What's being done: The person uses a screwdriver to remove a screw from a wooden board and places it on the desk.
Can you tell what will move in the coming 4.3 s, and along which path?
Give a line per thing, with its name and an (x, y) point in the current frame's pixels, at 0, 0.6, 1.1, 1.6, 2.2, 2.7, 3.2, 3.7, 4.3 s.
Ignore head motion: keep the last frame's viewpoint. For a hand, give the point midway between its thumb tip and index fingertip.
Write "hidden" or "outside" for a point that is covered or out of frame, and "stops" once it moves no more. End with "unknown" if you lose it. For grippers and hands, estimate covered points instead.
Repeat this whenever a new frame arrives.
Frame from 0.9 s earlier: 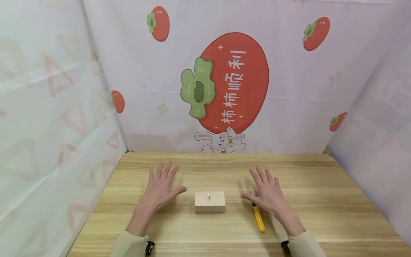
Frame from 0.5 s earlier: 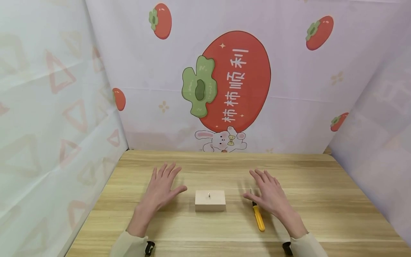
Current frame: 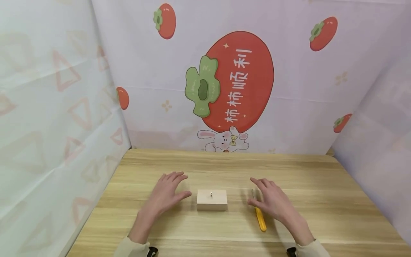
yellow-handled screwdriver: (259, 214) (259, 214) (259, 214) (259, 214) (259, 214) (259, 213) (258, 212) (258, 208) (257, 198)
left hand: (189, 186) (198, 190) (201, 193) (202, 199) stops
right hand: (250, 191) (253, 203) (255, 211) (256, 214) (256, 217) (257, 224) (256, 224) (257, 216) (254, 203)

